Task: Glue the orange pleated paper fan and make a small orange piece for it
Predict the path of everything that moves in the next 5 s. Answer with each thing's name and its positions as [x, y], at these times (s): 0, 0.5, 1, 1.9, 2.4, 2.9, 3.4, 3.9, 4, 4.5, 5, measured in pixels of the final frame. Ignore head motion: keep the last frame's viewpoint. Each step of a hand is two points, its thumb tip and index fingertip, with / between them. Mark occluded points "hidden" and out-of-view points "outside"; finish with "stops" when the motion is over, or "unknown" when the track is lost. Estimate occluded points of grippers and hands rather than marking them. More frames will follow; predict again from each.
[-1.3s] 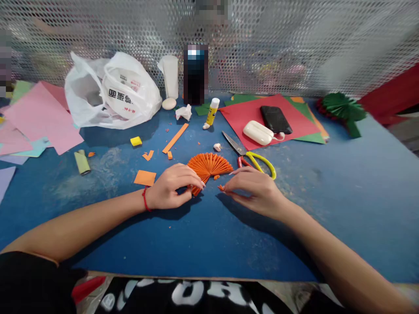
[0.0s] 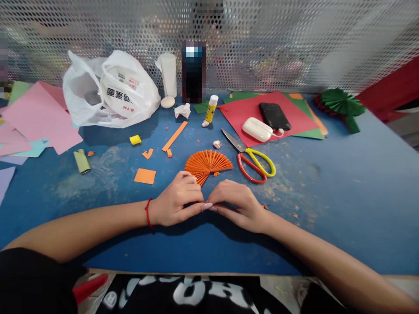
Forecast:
small folded orange paper piece: hidden hidden [196, 189] [199, 189] [201, 192] [200, 196] [199, 206] stops
yellow glue stick: [211, 109] [211, 109] [211, 109] [211, 109] [211, 109] [211, 109] [211, 109] [211, 109] [211, 109] [215, 103] [227, 182]
left hand: [210, 206]/[201, 209] [204, 194]/[199, 202] [201, 177]/[193, 193] [199, 179]/[192, 191] [200, 182]/[193, 193] [191, 189]/[190, 189] [187, 202]/[189, 199] [190, 215]/[198, 208] stops
right hand: [213, 208]/[207, 210] [212, 201]/[209, 201] [205, 195]/[200, 188] [203, 192]/[203, 189] [205, 194]/[202, 193] [210, 197]/[204, 197] [208, 211]/[200, 207] [221, 169]/[220, 163] [221, 159]/[221, 150] [205, 102]/[211, 104] [217, 187]/[219, 179]

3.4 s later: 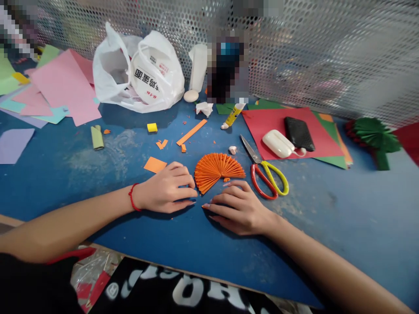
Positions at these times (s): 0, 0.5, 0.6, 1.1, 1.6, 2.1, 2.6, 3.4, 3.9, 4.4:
yellow glue stick: [234, 113] [234, 113] [234, 113] [244, 105] [250, 193] [216, 208] [213, 211] [222, 216] [213, 212] [212, 210]
left hand: [193, 200]/[196, 197] [195, 214]/[203, 208] [194, 214]/[202, 208] [193, 213]/[202, 209] [193, 213]/[203, 209] [192, 213]/[201, 210] [191, 215]/[199, 210] [193, 214]/[200, 210] [192, 215]/[194, 212] [190, 214]/[193, 214]
right hand: [213, 214]/[206, 208] [237, 175]/[237, 169] [239, 165]/[241, 155] [233, 101]/[238, 105] [236, 194]/[238, 186] [208, 214]/[208, 206] [201, 215]/[206, 210] [211, 224]/[209, 212] [205, 219]/[206, 212] [203, 219]/[204, 210]

